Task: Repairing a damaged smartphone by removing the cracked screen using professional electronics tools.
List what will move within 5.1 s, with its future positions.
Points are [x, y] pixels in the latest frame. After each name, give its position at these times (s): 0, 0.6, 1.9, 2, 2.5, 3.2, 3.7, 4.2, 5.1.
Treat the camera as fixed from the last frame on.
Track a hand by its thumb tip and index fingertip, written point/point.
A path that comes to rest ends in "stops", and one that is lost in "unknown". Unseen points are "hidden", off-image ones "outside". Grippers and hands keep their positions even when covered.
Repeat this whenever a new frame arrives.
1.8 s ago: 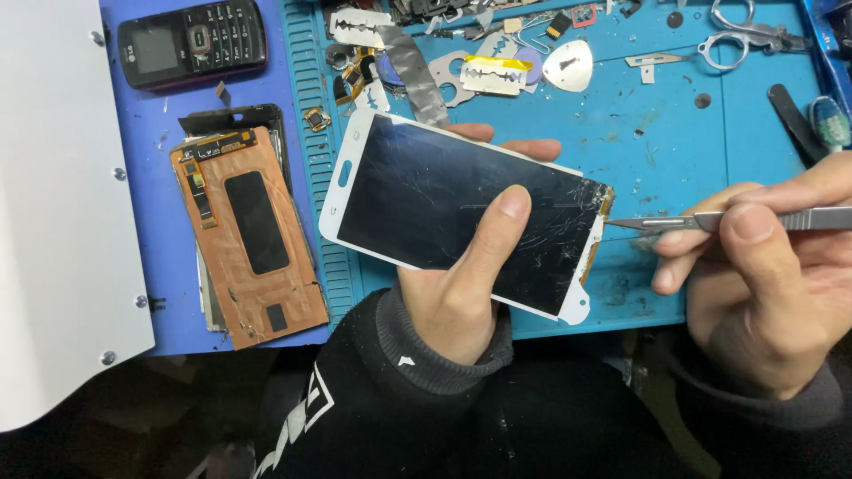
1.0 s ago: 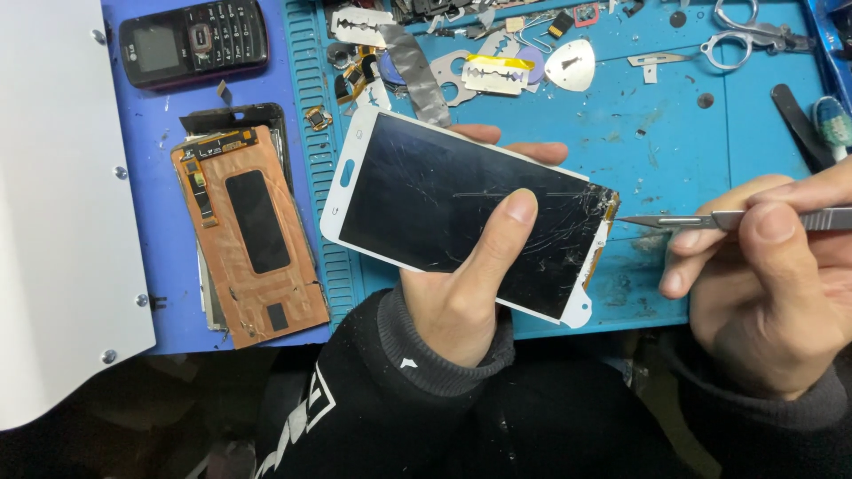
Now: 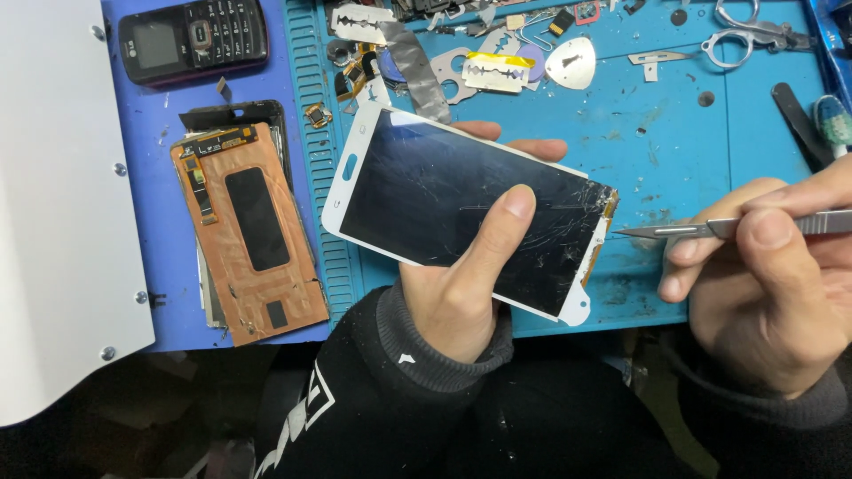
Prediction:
metal scalpel: [759, 226] [755, 229] [773, 249] [775, 248] [758, 298] [731, 309] [727, 312] [716, 321] [716, 324]
left hand: [527, 207]/[491, 126] [525, 201]/[489, 128] [511, 200]/[475, 129] [514, 201]/[474, 129] [513, 204]/[475, 134] [507, 203]/[472, 132] [508, 204]/[472, 131] [511, 203]/[471, 131] [513, 202]/[479, 134]
right hand: [774, 215]/[779, 198] [765, 215]/[774, 196] [785, 239]/[779, 231] [789, 246]/[800, 224] [751, 276]/[776, 261] [708, 292]/[731, 270] [696, 293]/[718, 268] [674, 301]/[728, 286] [669, 316]/[712, 290]

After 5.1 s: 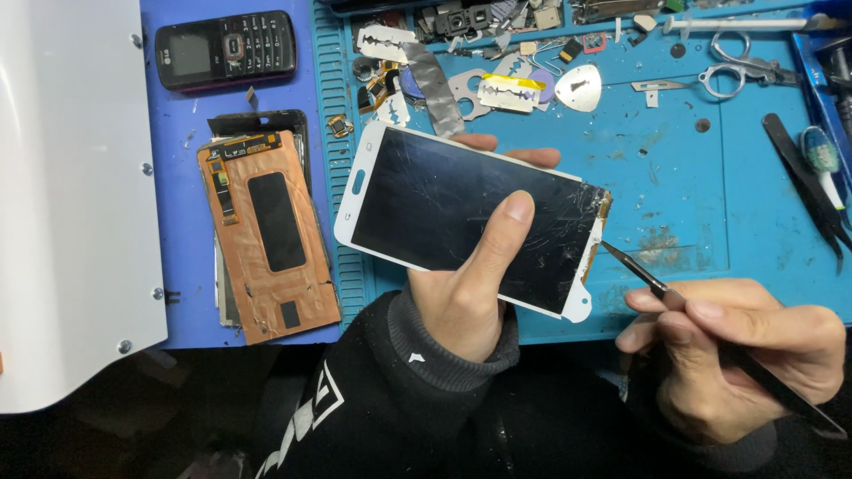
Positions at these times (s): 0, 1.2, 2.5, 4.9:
metal scalpel: [715, 333] [713, 335] [715, 331] [738, 233]
left hand: [525, 210]/[493, 146] [522, 212]/[490, 147] [532, 207]/[497, 146] [543, 210]/[498, 137]
right hand: [670, 324]/[712, 299] [669, 321]/[706, 301] [662, 303]/[697, 298] outside

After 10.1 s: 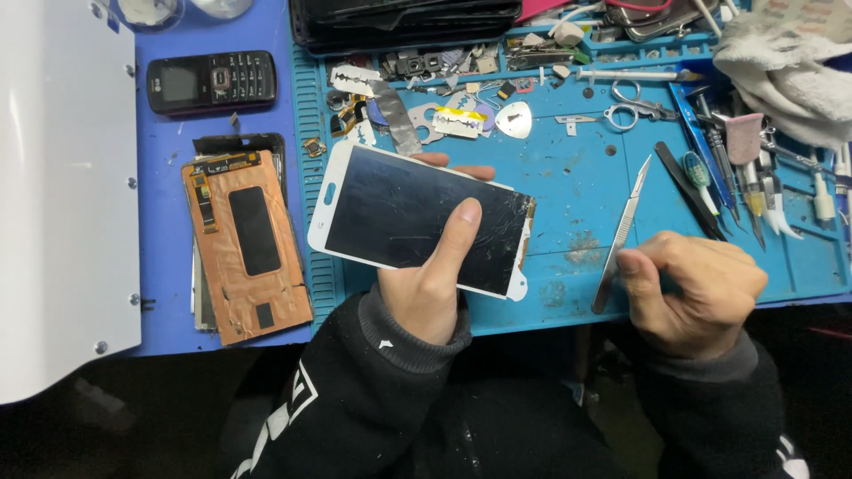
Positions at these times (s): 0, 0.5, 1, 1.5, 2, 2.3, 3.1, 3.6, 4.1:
cracked white-framed phone screen: [421, 220] [426, 213] [433, 218] [441, 225] [449, 217] stops
metal scalpel: [623, 233] [623, 233] [616, 239] [666, 140] [638, 140] [633, 143] stops
left hand: [476, 214]/[442, 162] [481, 209]/[450, 152] [484, 217]/[452, 159] [490, 221]/[464, 169] [493, 215]/[471, 163] stops
right hand: [613, 244]/[624, 264] [657, 231]/[635, 213] [657, 238]/[624, 223] [689, 123]/[659, 130] [600, 158]/[608, 144] [598, 161]/[608, 143] [588, 168]/[601, 151] stops

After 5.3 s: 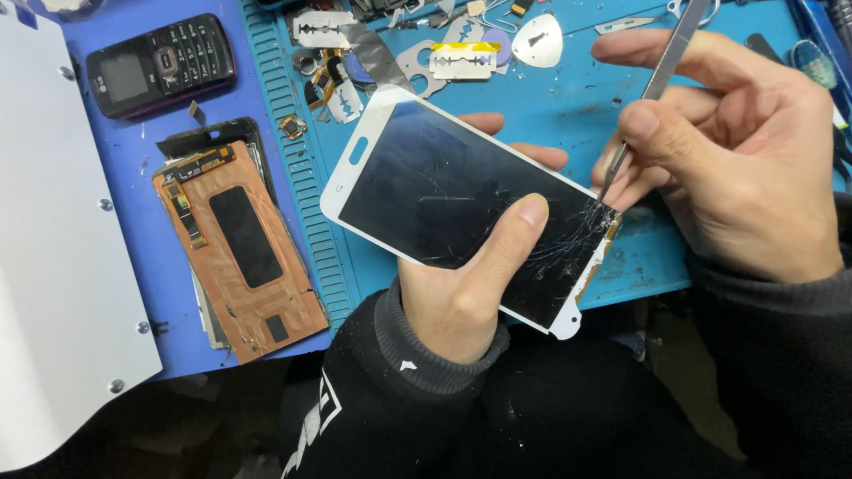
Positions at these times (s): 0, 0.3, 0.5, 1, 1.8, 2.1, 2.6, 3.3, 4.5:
cracked white-framed phone screen: [469, 212] [472, 210] [472, 209] [473, 210] [474, 210] [474, 212] [474, 216] [472, 218] [481, 224]
metal scalpel: [655, 82] [649, 84] [650, 84] [633, 83] [627, 78] [625, 78] [619, 81] [624, 82] [638, 84]
right hand: [625, 114]/[616, 44] [617, 113]/[607, 52] [614, 122]/[609, 59] [602, 133]/[594, 87] [598, 139]/[585, 104] [600, 142]/[582, 106] [598, 150]/[577, 113] [601, 149]/[583, 125] [614, 142]/[606, 148]

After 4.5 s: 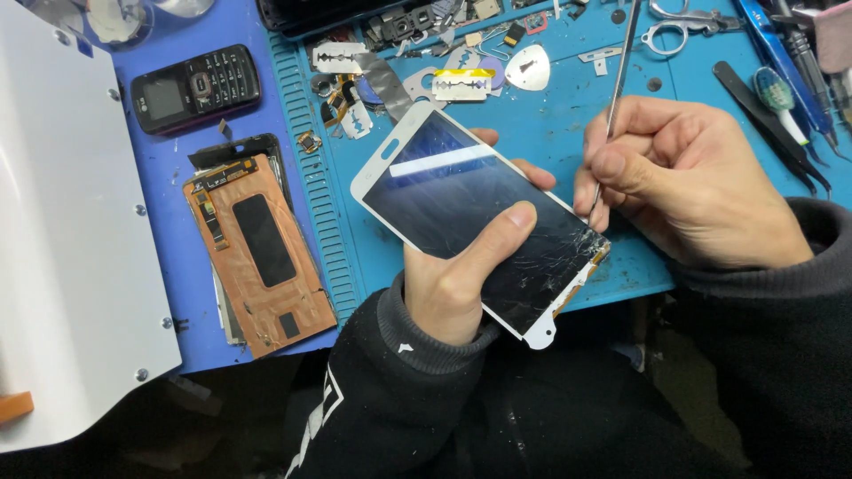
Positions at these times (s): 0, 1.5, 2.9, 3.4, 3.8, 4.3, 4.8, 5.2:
cracked white-framed phone screen: [479, 224] [448, 219] [461, 203] [459, 204] [456, 209] [434, 216] stops
metal scalpel: [615, 106] [677, 134] [672, 109] [802, 75] [779, 88] [751, 139] [725, 146] [716, 152]
left hand: [524, 220]/[489, 137] [515, 212]/[469, 152] [521, 189]/[471, 118] [518, 186]/[468, 119] [514, 196]/[487, 137] [492, 205]/[461, 142] stops
right hand: [596, 155]/[590, 162] [620, 193]/[613, 178] [655, 156]/[653, 123] [842, 51]/[788, 58] [686, 127]/[723, 79] [706, 138]/[713, 122] [677, 148]/[687, 137] [677, 150]/[680, 143]

